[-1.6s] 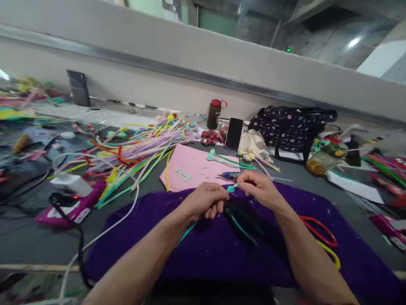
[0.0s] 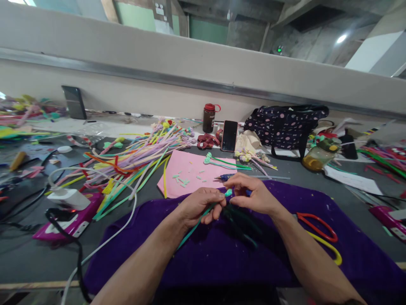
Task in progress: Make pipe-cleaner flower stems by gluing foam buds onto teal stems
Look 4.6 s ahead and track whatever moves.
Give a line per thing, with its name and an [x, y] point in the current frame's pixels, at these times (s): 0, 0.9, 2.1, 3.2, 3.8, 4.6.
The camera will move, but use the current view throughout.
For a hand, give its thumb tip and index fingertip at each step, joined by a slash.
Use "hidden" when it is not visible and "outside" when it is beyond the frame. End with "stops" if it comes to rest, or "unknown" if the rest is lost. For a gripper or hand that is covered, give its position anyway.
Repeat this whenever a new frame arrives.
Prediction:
teal pipe-cleaner stem with mint bud: [203, 216] [205, 213] [203, 213] [168, 207] [168, 222] [187, 224]
left hand: [223, 198]/[226, 206] [223, 195]/[226, 203] [220, 185]/[225, 193] [179, 175]/[182, 176] [185, 180]/[190, 182] [208, 191]/[205, 196]
right hand: [232, 201]/[224, 188] [231, 196]/[226, 192] [231, 187]/[226, 182] [209, 180]/[206, 180] [209, 184]/[210, 185] [210, 191]/[209, 191]

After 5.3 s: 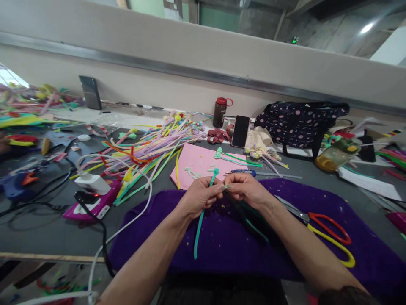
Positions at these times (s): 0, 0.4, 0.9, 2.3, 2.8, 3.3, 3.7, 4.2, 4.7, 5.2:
teal pipe-cleaner stem with mint bud: [202, 213] [203, 213] [204, 212] [201, 212] [208, 207] [195, 205] [201, 210] [184, 212] [226, 190] [225, 194]
blue hot glue gun: [244, 172] [244, 172] [244, 172] [258, 160] [267, 163] [252, 175] [247, 182] [264, 175] [271, 161] [270, 161]
small mint foam piece: [225, 187] [225, 187] [226, 187] [222, 183] [220, 182] [218, 180] [212, 178] [203, 175] hidden hidden
left hand: [225, 185]/[222, 190] [226, 185]/[222, 191] [225, 184]/[221, 190] [220, 182]/[218, 186] [217, 190]/[222, 185] [217, 182]/[213, 185] [220, 185]/[216, 187] [203, 179]/[199, 183] [236, 185]/[235, 189] [239, 184]/[239, 184]
right hand: [228, 188]/[228, 189] [229, 187]/[229, 188] [237, 179]/[232, 182] [260, 169]/[256, 168] [260, 181]/[256, 173] [252, 193]/[247, 200] [246, 198]/[239, 193] [260, 190]/[256, 200] [257, 176]/[257, 170] [253, 175]/[255, 167]

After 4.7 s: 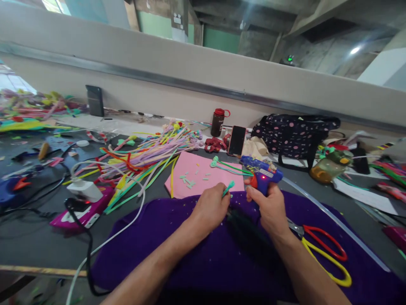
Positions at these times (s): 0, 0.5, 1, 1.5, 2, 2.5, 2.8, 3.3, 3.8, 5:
teal pipe-cleaner stem with mint bud: [219, 200] [219, 204] [219, 205] [228, 205] [205, 212] [202, 217] stops
blue hot glue gun: [262, 173] [258, 172] [259, 172] [258, 171] [254, 176] [255, 178] [250, 184] [249, 186] [248, 187] [245, 188]
small mint foam piece: hidden hidden hidden hidden [225, 187] [222, 191] [220, 189] [220, 191] [224, 194] [223, 195]
left hand: [229, 195]/[229, 200] [233, 194]/[233, 195] [237, 197]/[237, 198] [241, 203]/[239, 208] [224, 185]/[222, 187] [220, 191]/[218, 195] [219, 190]/[215, 194] [220, 191]/[217, 193] [222, 194]/[219, 198] [222, 195]/[216, 200]
right hand: [249, 187]/[250, 181] [247, 186]/[249, 177] [247, 186]/[248, 178] [246, 186]/[247, 179] [248, 188]/[243, 186] [250, 193]/[243, 192] [245, 201]/[242, 211] [244, 203]/[242, 214] [243, 203]/[243, 216] [241, 206]/[241, 214]

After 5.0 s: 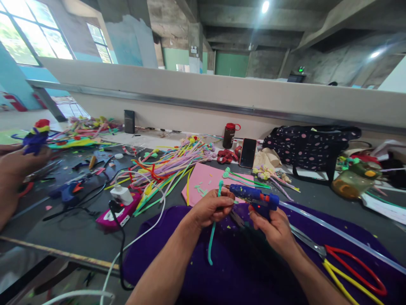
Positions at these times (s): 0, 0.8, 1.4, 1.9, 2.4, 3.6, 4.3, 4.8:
teal pipe-cleaner stem with mint bud: [214, 222] [214, 222] [214, 219] [213, 217] [215, 217] [227, 231] [222, 245] [214, 237]
blue hot glue gun: [256, 197] [257, 197] [256, 186] [251, 190] [250, 194] stops
small mint foam piece: [235, 202] [236, 203] [235, 199] [233, 193] [234, 194] [259, 200] [254, 201] [254, 200]
left hand: [234, 202]/[229, 207] [235, 203]/[231, 206] [234, 200]/[232, 202] [231, 194]/[229, 197] [233, 194]/[231, 198] [250, 210]/[256, 222] [249, 221]/[253, 229] [236, 208]/[238, 218]
right hand: [253, 215]/[253, 223] [253, 213]/[253, 221] [255, 197]/[257, 202] [255, 196]/[253, 194] [257, 198]/[259, 196] [262, 201]/[259, 201] [259, 200]/[255, 202] [258, 201]/[255, 203]

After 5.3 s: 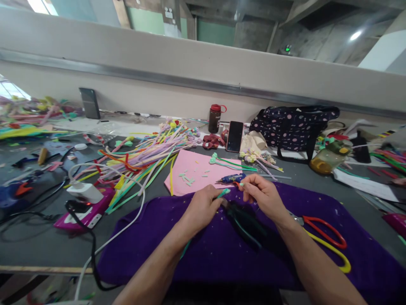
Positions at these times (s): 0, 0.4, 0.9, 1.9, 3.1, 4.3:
teal pipe-cleaner stem with mint bud: [200, 222] [204, 209] [208, 198] [209, 210] [212, 208] [214, 208]
small mint foam piece: [241, 185] [242, 186] [240, 187] [241, 190] [240, 191] [231, 201]
left hand: [222, 200]/[227, 206] [218, 191]/[225, 190] [220, 196]/[219, 195] [226, 199]/[228, 206] [226, 197]/[225, 204] [223, 203]/[229, 209]
right hand: [246, 184]/[242, 187] [246, 185]/[243, 188] [244, 187]/[240, 189] [245, 190]/[242, 193] [245, 191]/[243, 196] [235, 201]/[232, 202]

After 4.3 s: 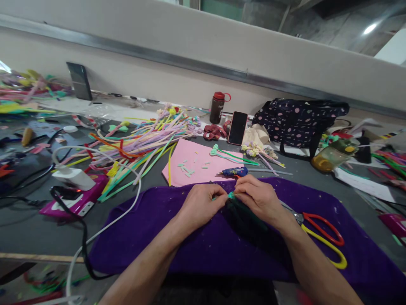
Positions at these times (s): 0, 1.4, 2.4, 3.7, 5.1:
teal pipe-cleaner stem with mint bud: [214, 202] [220, 199] [222, 202] [209, 204] [169, 185]
small mint foam piece: [233, 195] [237, 193] [239, 197] [232, 182] [181, 144]
left hand: [224, 197]/[230, 202] [230, 196]/[226, 204] [232, 199]/[229, 208] [226, 189]/[226, 193] [183, 153]/[184, 156]
right hand: [238, 195]/[234, 196] [240, 202]/[235, 182] [238, 207]/[234, 192] [245, 185]/[237, 183] [220, 167]/[216, 169]

